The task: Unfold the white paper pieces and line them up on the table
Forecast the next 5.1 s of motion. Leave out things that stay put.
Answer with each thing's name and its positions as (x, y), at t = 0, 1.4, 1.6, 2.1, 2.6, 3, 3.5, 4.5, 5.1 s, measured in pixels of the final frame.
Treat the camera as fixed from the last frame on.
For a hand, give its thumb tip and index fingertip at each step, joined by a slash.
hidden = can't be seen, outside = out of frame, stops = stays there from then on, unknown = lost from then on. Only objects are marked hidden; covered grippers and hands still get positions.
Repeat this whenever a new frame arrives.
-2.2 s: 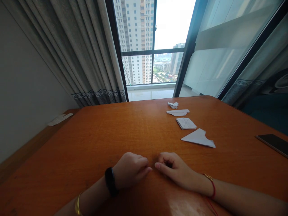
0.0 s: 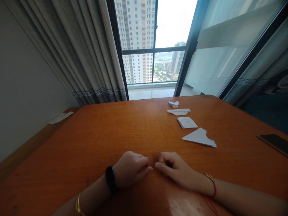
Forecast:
right hand: (155, 164)/(166, 171) (156, 165)/(165, 171) (156, 165)/(165, 170) (156, 165)/(165, 170) (155, 165)/(165, 171) (155, 165)/(163, 171) (155, 167)/(156, 170) stops

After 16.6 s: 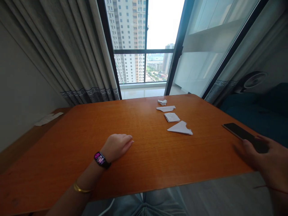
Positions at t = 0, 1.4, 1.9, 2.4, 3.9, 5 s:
square folded paper: (171, 117) (171, 117) (171, 117) (171, 117) (171, 117) (154, 115)
small crumpled folded paper: (162, 102) (162, 102) (162, 102) (162, 102) (166, 101) (141, 117)
left hand: (132, 142)/(131, 142) (132, 141)/(131, 142) (132, 141)/(131, 141) (132, 141)/(131, 142) (131, 135)/(132, 132) (133, 137)/(134, 136)

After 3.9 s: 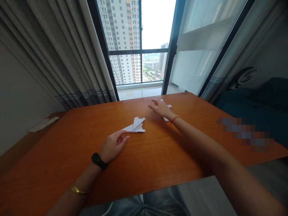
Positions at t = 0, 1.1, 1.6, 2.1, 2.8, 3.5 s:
large triangular folded paper: (135, 128) (135, 128) (135, 128) (135, 128) (118, 123) (120, 131)
square folded paper: (166, 119) (151, 115) (150, 127) (150, 127) (142, 129) (141, 132)
narrow pointed folded paper: (169, 106) (169, 106) (150, 113) (147, 113) (143, 123) (144, 121)
small crumpled folded paper: (161, 101) (136, 119) stops
left hand: (128, 137)/(129, 134) (130, 138)/(130, 138) (129, 137)/(130, 137) (128, 136)/(129, 136) (120, 130)/(118, 128) (144, 142)/(137, 119)
right hand: (150, 107)/(151, 102) (152, 121)/(151, 114) (149, 110)/(147, 104) (154, 116)/(154, 111) (147, 132)/(146, 122) (147, 132)/(142, 126)

